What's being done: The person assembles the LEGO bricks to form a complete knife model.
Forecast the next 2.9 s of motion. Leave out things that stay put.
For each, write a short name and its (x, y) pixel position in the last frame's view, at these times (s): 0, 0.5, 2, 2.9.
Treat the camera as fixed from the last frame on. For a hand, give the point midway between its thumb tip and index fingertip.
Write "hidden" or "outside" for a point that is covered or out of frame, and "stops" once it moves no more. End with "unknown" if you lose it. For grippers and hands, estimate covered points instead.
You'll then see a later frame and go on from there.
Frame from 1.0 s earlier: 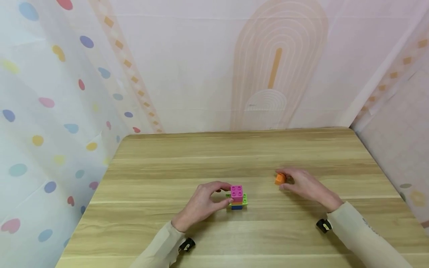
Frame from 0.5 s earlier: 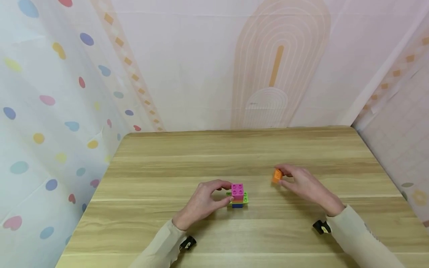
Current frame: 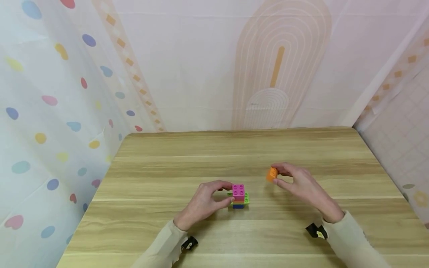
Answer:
small orange LEGO brick: (272, 174) (264, 175) (239, 188) (238, 189)
right hand: (262, 173) (253, 175) (229, 186) (227, 189)

